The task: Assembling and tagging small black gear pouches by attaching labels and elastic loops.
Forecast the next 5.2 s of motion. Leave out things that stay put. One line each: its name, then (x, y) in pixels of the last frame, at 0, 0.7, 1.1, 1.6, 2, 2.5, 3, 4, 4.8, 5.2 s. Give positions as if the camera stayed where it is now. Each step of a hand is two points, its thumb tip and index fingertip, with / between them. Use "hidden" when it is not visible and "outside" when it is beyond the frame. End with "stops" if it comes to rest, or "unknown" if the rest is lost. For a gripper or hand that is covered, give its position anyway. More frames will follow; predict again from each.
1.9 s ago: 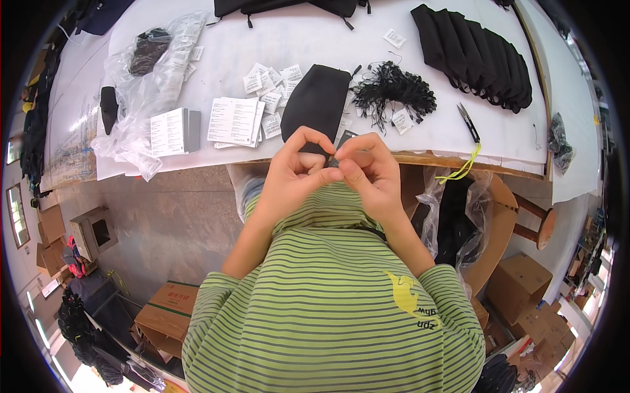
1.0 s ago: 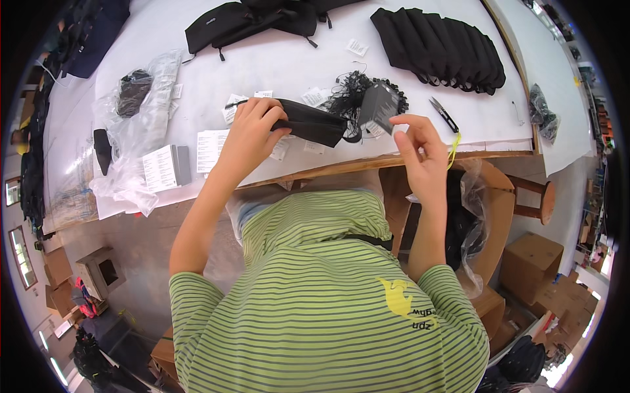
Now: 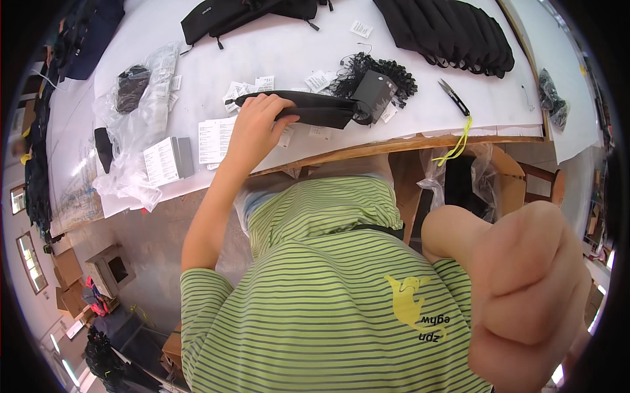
black zip pouch: (305, 108) (307, 104) (306, 104) (303, 103) (293, 106) (277, 123) (264, 145) (332, 187) (317, 180) (317, 188)
black and white hang tag: (374, 95) (374, 95) (374, 95) (374, 95) (362, 83) (335, 127) (368, 135) (409, 84) hidden hidden
left hand: (293, 117)/(290, 107) (293, 112)/(289, 103) (296, 115)/(291, 106) (292, 115)/(288, 108) (281, 124)/(277, 116) (261, 145)/(258, 132) (249, 166)/(244, 156) (320, 207)/(316, 194) (316, 198)/(315, 184) (310, 177)/(309, 167)

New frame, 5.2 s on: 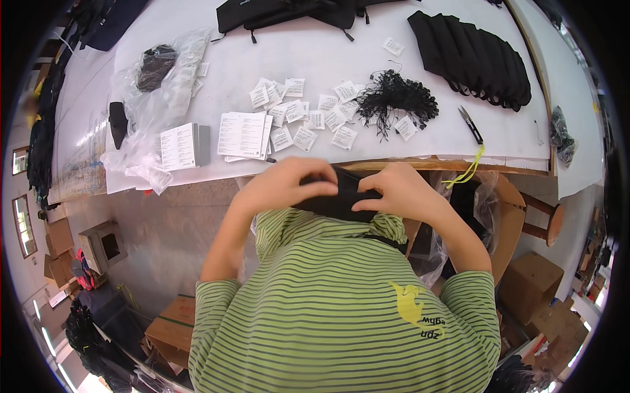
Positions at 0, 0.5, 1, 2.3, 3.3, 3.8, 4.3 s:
black zip pouch: (335, 196) (328, 192) (303, 137) (334, 157) (295, 143) (284, 142) (293, 136)
left hand: (328, 185)/(328, 175) (304, 141)/(299, 129) (286, 152)/(267, 125) (343, 179)/(331, 149) (295, 150)/(301, 137) (282, 144)/(293, 145) (264, 143)/(283, 126)
right hand: (357, 210)/(365, 196) (361, 212)/(370, 200) (344, 177)/(354, 165) (366, 109)/(370, 97) (326, 194)/(328, 184) (316, 204)/(318, 193) (326, 198)/(324, 175)

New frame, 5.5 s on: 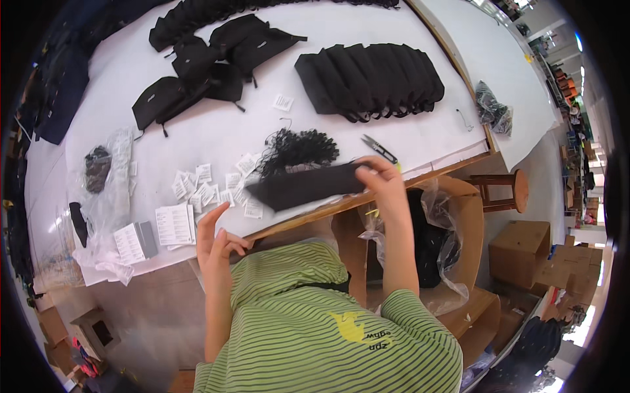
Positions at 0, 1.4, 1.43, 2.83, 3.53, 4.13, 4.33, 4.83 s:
black zip pouch: (307, 187) (445, 75) (446, 74) (426, 73) stops
left hand: (221, 229)/(221, 212) (257, 229)/(261, 227) (258, 228)/(262, 226) outside outside outside outside outside
right hand: (363, 169)/(361, 160) (450, 84)/(450, 85) (450, 83)/(451, 84) (432, 106)/(446, 96) (300, 114)/(303, 106) (296, 113)/(305, 112) (295, 106)/(302, 105) (293, 111)/(301, 110)

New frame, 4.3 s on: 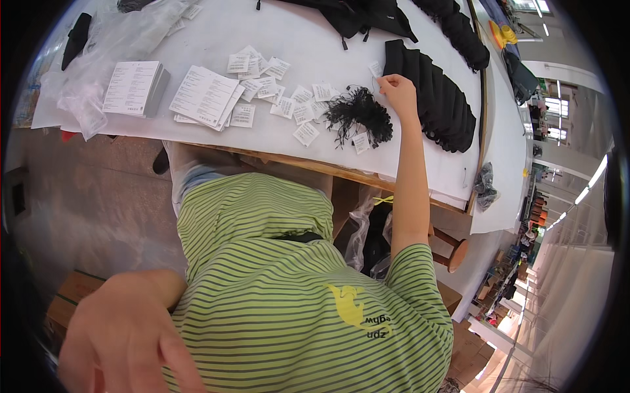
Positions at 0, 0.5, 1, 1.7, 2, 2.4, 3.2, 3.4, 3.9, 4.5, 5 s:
black and white hang tag: hidden hidden hidden (212, 90) (213, 86) (228, 114) (283, 134) (288, 134) (297, 156) (311, 156) (310, 180)
black tag string: hidden hidden hidden hidden (362, 73) (351, 76) (466, 81) (439, 97) (320, 137) (329, 143) (318, 154)
right hand: (381, 80)/(384, 83) (374, 82)/(377, 86) (381, 82)/(381, 88) (358, 87)/(363, 86) (368, 79)/(370, 79) (353, 77)/(360, 78) (463, 82)/(459, 81) (436, 103)/(431, 102) (322, 141)/(327, 141) (328, 147)/(333, 139) (318, 160)/(322, 153)

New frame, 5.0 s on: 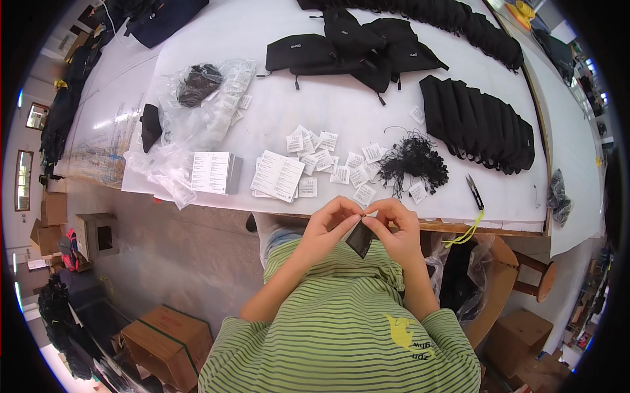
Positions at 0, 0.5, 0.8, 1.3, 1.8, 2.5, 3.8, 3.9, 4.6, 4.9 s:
black zip pouch: (300, 54) (300, 54) (301, 52) (308, 68) (336, 151) (344, 165) (343, 170) stops
black and white hang tag: (360, 237) (367, 198) (388, 205) (367, 214) (369, 192) hidden hidden hidden hidden (366, 232)
black tag string: (365, 214) (375, 205) (399, 209) (375, 214) (361, 196) hidden (365, 216) stops
left hand: (357, 218)/(360, 214) (366, 148)/(366, 147) (347, 62)/(330, 66) (328, 96)/(323, 95) (342, 196)/(347, 187) (347, 214)/(349, 207) (357, 221)/(356, 221) (359, 222)/(357, 223) (359, 223)/(355, 223) (357, 227)/(354, 226)
right hand: (366, 219)/(369, 212) (374, 207)/(374, 208) (398, 213)/(400, 215) (376, 216)/(378, 219) (366, 199)/(370, 200) (358, 220)/(360, 214) (373, 209)/(375, 201) (372, 210)/(374, 201) (370, 211)/(373, 203) (366, 215)/(368, 212)

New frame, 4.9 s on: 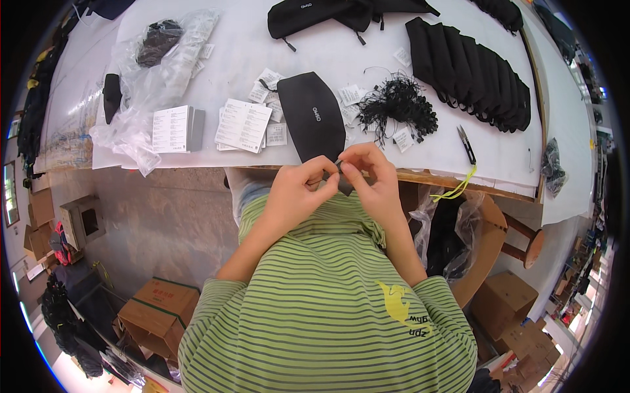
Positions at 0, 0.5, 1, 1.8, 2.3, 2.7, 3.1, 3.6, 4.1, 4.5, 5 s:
black zip pouch: (312, 116) (311, 119) (327, 108) (319, 155) (317, 155) (321, 152) (323, 146) (325, 144) (322, 141) (322, 143) (319, 146)
black and white hang tag: (345, 185) (342, 181) (350, 186) (356, 206) (354, 200) (356, 189) (373, 192) (387, 194) (432, 197) (449, 168) (412, 121)
black tag string: (339, 164) hidden hidden hidden hidden hidden (384, 177) (384, 176) (407, 169) (409, 167) hidden
left hand: (334, 179)/(330, 178) (336, 200)/(334, 195) (327, 180)/(330, 169) (305, 170)/(316, 156) (306, 172)/(313, 160) (316, 173)/(317, 153) (324, 171)/(326, 138) (327, 163)/(326, 137) (324, 164)/(325, 155) (318, 164)/(321, 156) (318, 167)/(320, 155)
right hand: (344, 165)/(346, 161) (331, 156)/(335, 142) (347, 136)/(350, 122) (353, 162)/(350, 150) (346, 147)/(342, 137) (363, 183)/(388, 153) (379, 191)/(389, 184) (388, 198)/(391, 183) (425, 197)/(424, 194) (456, 168)/(446, 167) (425, 119)/(410, 122)

